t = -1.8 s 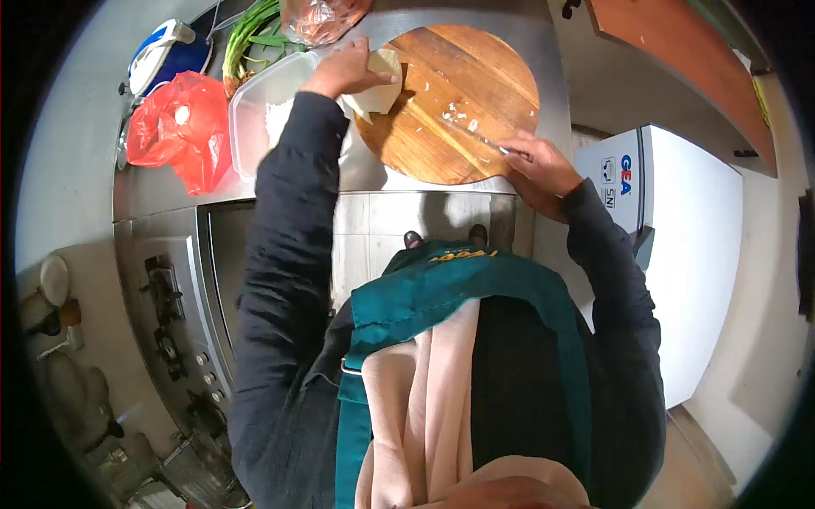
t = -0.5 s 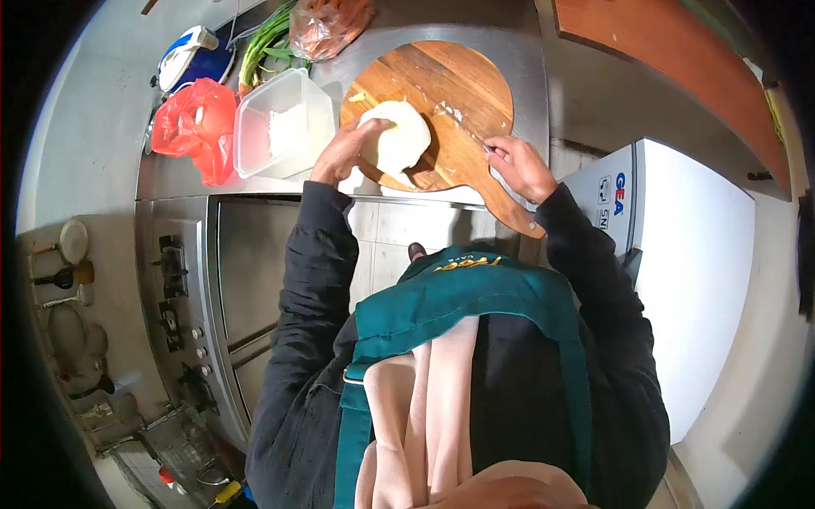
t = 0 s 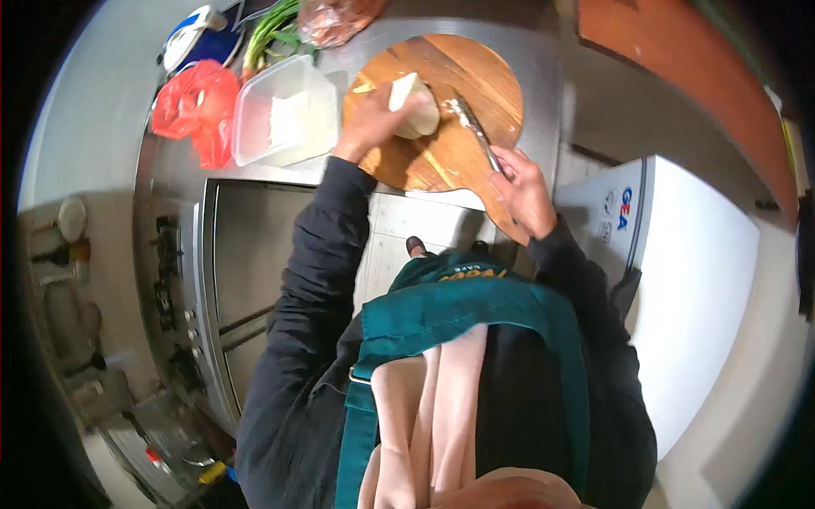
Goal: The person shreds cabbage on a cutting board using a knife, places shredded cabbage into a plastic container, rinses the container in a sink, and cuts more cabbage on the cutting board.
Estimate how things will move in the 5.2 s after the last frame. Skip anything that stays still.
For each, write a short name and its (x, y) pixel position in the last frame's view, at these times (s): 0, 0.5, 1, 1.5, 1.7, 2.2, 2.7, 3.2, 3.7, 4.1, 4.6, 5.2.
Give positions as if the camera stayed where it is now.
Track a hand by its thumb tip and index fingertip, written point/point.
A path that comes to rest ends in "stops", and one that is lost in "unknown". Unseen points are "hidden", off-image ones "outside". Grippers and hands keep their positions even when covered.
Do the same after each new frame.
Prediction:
pale cabbage wedge: (415, 107) (393, 132) (381, 124) (381, 124) (381, 124) (393, 132) (390, 90) stops
kitchen knife: (474, 125) (457, 117) (456, 112) (479, 145) (480, 137) (419, 83) (434, 61) (460, 152) stops
small yellow-green cabbage scrap: (363, 88) (363, 88) (363, 88) (396, 110) (417, 126) (383, 163) (414, 147) (443, 133) stops
left hand: (419, 103)/(391, 89) (405, 137)/(387, 103) (327, 113)/(349, 101) (361, 79)/(363, 75) (400, 134)/(399, 125) (379, 164)/(378, 160) (363, 119)/(362, 116) (438, 138)/(434, 135) stops
right hand: (486, 174)/(487, 154) (480, 165)/(478, 143) (472, 157)/(474, 134) (494, 171)/(491, 148) (504, 179)/(503, 154) (414, 116)/(427, 125) (436, 86)/(448, 99) (487, 202)/(478, 173) (483, 198)/(470, 168) stops

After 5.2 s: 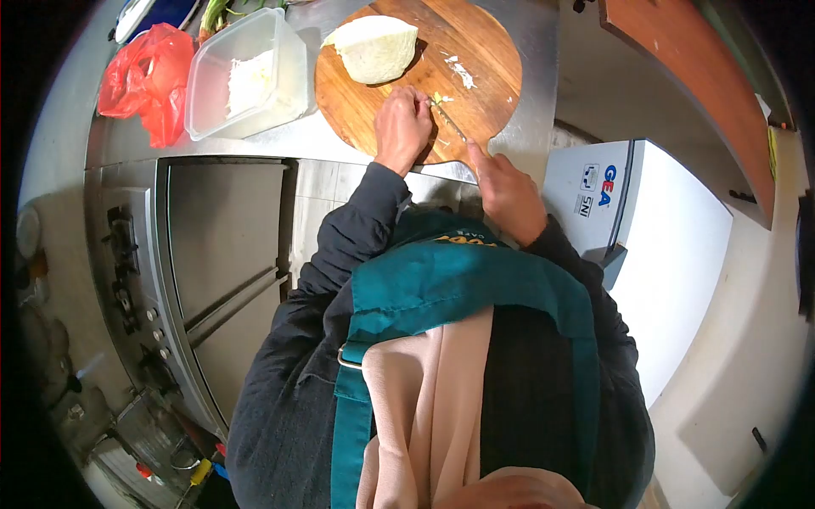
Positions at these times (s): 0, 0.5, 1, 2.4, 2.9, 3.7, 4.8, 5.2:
pale cabbage wedge: (374, 48) (374, 48) (374, 48) (374, 46) (384, 82) (399, 88) stops
kitchen knife: (452, 123) (450, 123) (454, 125) (456, 119) (480, 102) (452, 99) (444, 97) (429, 80)
small yellow-green cabbage scrap: (434, 98) (431, 97) (432, 100) (463, 83) stops
left hand: (425, 101)/(419, 102) (422, 102)/(417, 103) (421, 101)/(414, 104) (362, 59)/(307, 22) (393, 81)/(342, 41) (409, 117)/(384, 44) (416, 108)/(387, 59) (416, 111)/(390, 56)
right hand: (480, 177)/(469, 142) (484, 179)/(474, 145) (486, 181)/(474, 146) (489, 153)/(476, 127) (501, 158)/(495, 125) (466, 167)/(464, 126) (468, 163)/(464, 122) (448, 145)/(447, 102)

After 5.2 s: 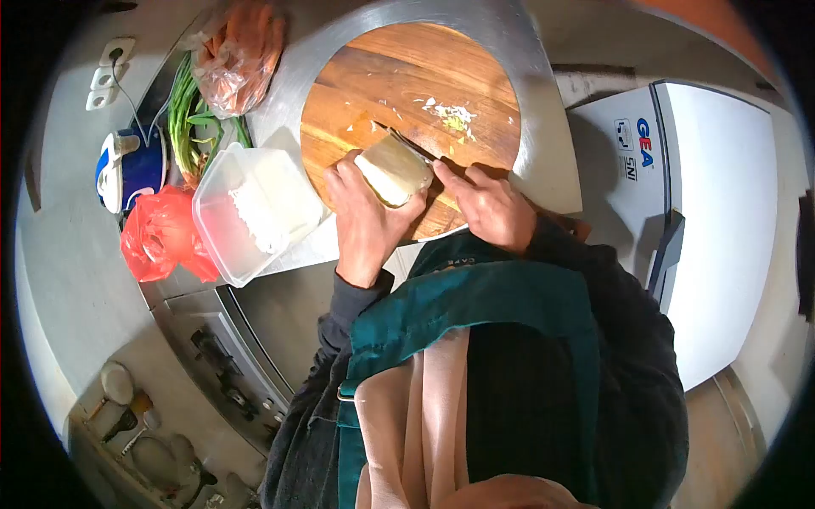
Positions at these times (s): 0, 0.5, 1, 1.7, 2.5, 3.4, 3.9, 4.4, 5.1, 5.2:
kitchen knife: (415, 149) (431, 157) (438, 152) (427, 149) (438, 156) (426, 151) (439, 158) (432, 155) (421, 148) (430, 155)
left hand: (419, 192)/(362, 153) (408, 185)/(357, 153) (407, 184)/(358, 154) (403, 184)/(361, 155) (433, 188)/(361, 150) stops
right hand: (466, 207)/(444, 167) (487, 216)/(463, 176) (501, 210)/(477, 171) (486, 199)/(460, 164) (501, 207)/(474, 174) (490, 191)/(460, 164) (504, 203)/(476, 172) (496, 211)/(465, 172) (471, 192)/(449, 163) (487, 204)/(464, 173)

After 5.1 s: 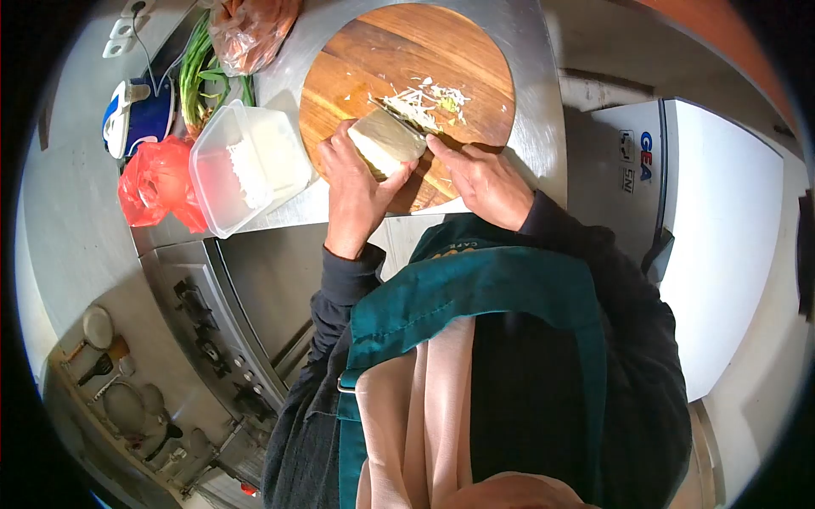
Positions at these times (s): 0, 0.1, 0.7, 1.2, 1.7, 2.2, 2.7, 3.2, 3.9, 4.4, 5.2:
kitchen knife: (409, 123) (417, 131) (427, 132) (423, 138) (423, 137) (428, 144) (420, 132) (415, 132) (422, 137) (436, 145) (421, 136)
right hand: (453, 172)/(435, 141) (467, 187)/(448, 153) (486, 191)/(464, 158) (479, 201)/(454, 159) (478, 203)/(452, 161) (488, 206)/(463, 171) (470, 182)/(447, 149) (464, 193)/(440, 150) (478, 194)/(457, 154) (487, 194)/(466, 159) (476, 199)/(451, 159)

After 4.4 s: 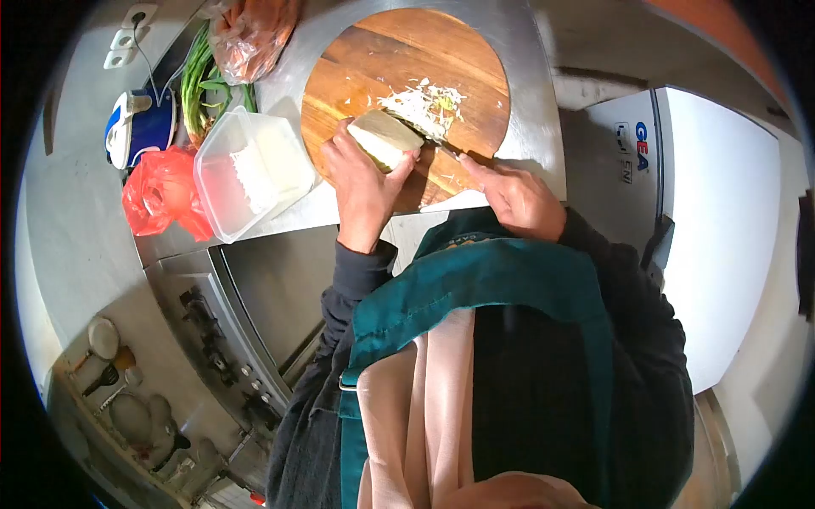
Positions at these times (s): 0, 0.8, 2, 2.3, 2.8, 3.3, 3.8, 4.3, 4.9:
pale cabbage wedge: (385, 139) (383, 139) (381, 136) (381, 138) (382, 140) (379, 158) (378, 150) stops
kitchen knife: (436, 141) (421, 133) (414, 133) (418, 133) (423, 141) (431, 135) (435, 141) (435, 138) (425, 137)
left hand: (412, 154)/(345, 121) (411, 154)/(346, 122) (407, 151)/(342, 120) (408, 154)/(348, 120) (413, 156)/(351, 118) (381, 170)/(341, 109) (395, 153)/(342, 126) stops
right hand: (487, 187)/(465, 153) (477, 191)/(450, 153) (472, 187)/(443, 147) (474, 181)/(449, 147) (477, 189)/(454, 157) (482, 175)/(461, 149) (494, 195)/(465, 158) (488, 191)/(463, 156) (485, 188)/(457, 154)

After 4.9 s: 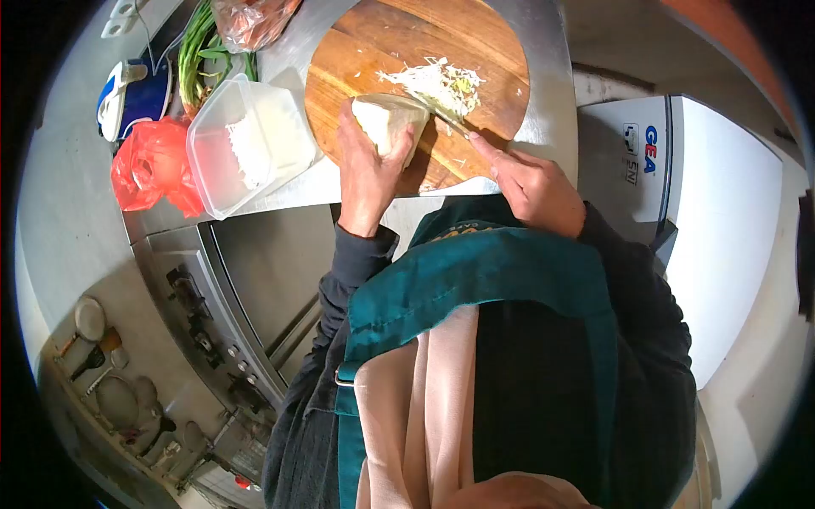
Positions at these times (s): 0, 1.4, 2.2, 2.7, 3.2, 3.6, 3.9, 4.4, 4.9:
kitchen knife: (444, 117) (436, 114) (439, 118) (434, 112) (438, 111) (439, 113) (435, 110) stops
right hand: (502, 176)/(477, 139) (480, 162)/(459, 129) (487, 177)/(467, 138) (490, 166)/(466, 134) (495, 172)/(466, 128) (492, 170)/(469, 132) (490, 158)/(464, 127) (486, 163)/(462, 127) (484, 168)/(459, 132)

